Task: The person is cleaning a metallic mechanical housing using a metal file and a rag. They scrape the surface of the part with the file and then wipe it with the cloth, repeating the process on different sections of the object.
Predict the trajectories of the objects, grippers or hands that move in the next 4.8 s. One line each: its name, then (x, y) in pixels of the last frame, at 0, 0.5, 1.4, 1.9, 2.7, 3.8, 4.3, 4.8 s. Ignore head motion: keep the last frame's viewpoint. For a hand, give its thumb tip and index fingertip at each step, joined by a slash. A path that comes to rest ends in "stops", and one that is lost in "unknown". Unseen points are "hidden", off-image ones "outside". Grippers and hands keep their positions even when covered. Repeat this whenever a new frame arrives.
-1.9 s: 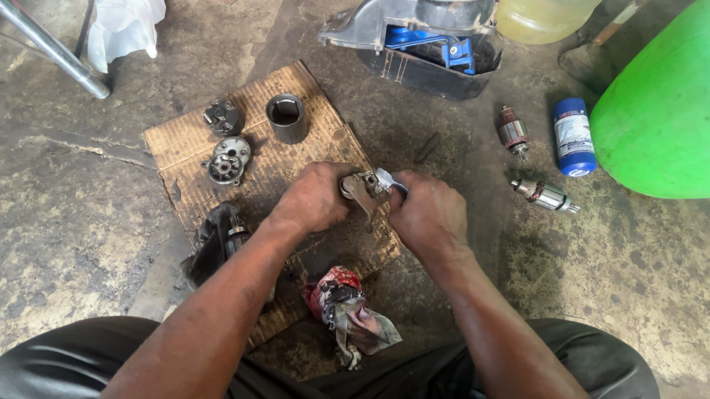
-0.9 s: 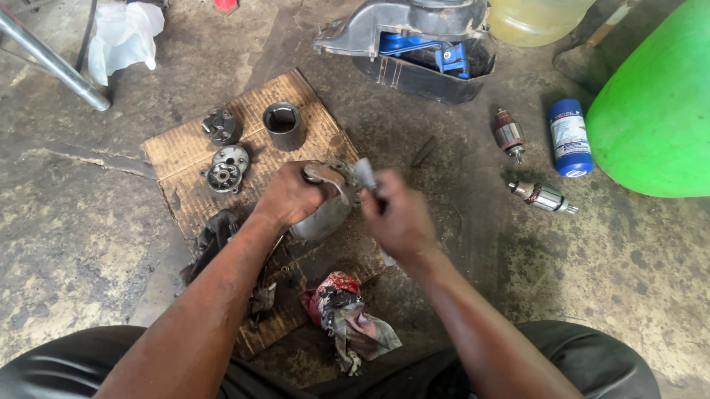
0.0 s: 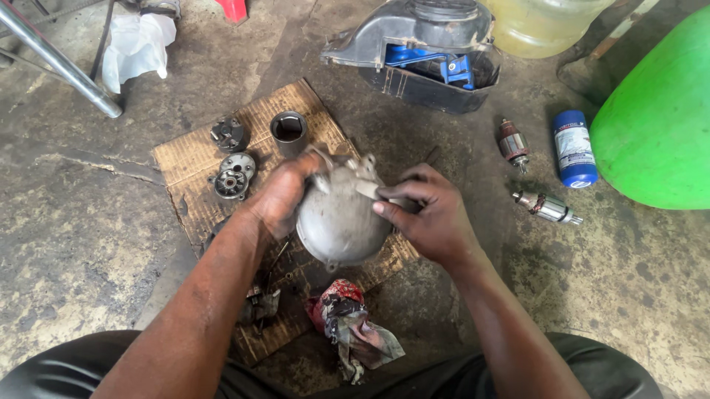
domed metal housing with lever: (343, 213) (349, 212) (342, 213) (345, 221) (362, 193) (363, 185) (366, 198) (366, 199)
flat metal file: (393, 196) (400, 196) (399, 198) (450, 177) (432, 204) (422, 223) (394, 209) (387, 214)
left hand: (328, 166)/(342, 165) (336, 166)/(347, 159) (329, 163)/(344, 165) (320, 154)/(339, 155) (356, 191)/(365, 168) (367, 189)/(361, 155) (361, 200)/(362, 173) (354, 209)/(360, 176)
right hand: (377, 212)/(379, 198) (383, 205)/(387, 197) (385, 210)/(385, 197) (425, 177)/(422, 171) (424, 181)/(413, 195) (418, 184)/(404, 187) (383, 206)/(383, 199) (382, 201)/(374, 216)

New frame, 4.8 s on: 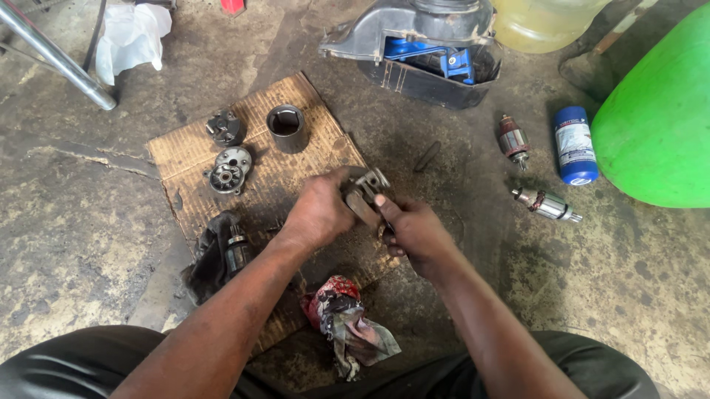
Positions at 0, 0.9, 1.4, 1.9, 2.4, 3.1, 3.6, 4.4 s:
domed metal housing with lever: (365, 196) (356, 205) (356, 212) (352, 205) (353, 203) (354, 211) (359, 216) (365, 208)
flat metal file: (386, 211) (382, 221) (383, 222) (378, 209) (370, 211) (368, 228) (373, 237) (396, 239)
left hand: (353, 206)/(359, 173) (358, 223)/(371, 194) (352, 229)/(372, 198) (349, 225)/(370, 198) (356, 222)/(369, 197) (355, 229)/(368, 196) (358, 229)/(369, 197) (362, 222)/(370, 190)
right hand: (381, 198)/(373, 213) (381, 225)/(366, 218) (379, 230)/(360, 222) (372, 221)/(356, 231) (360, 229)/(358, 225) (362, 229)/(359, 223) (372, 227)/(369, 229) (382, 215)/(384, 201)

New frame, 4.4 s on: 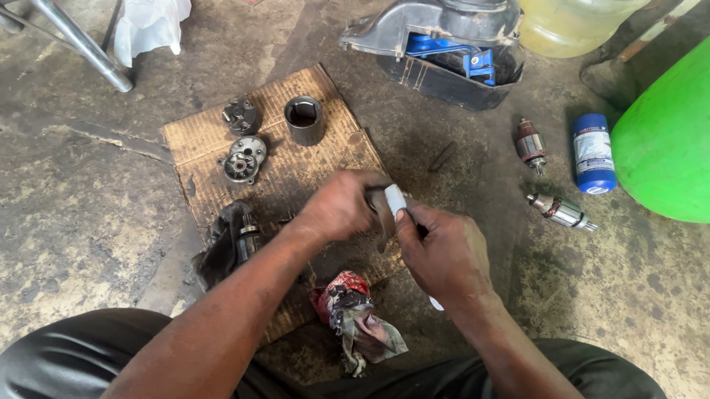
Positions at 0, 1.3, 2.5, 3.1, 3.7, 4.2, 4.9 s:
domed metal housing with lever: (380, 206) (382, 210) (390, 221) (390, 215) (383, 208) (388, 201) (382, 206)
flat metal file: (413, 239) (413, 246) (421, 225) (434, 194) (418, 202) (419, 195) (456, 187)
left hand: (377, 220)/(386, 188) (366, 207)/(372, 130) (369, 216)/(393, 144) (378, 221)/(383, 146) (379, 193)/(388, 193) (373, 205)/(384, 196) (367, 205)/(374, 191)
right hand: (401, 214)/(403, 200) (398, 208)/(397, 191) (407, 190)/(407, 177) (415, 190)/(418, 172) (397, 199)/(396, 187) (409, 192)/(405, 184) (443, 183)/(443, 171)

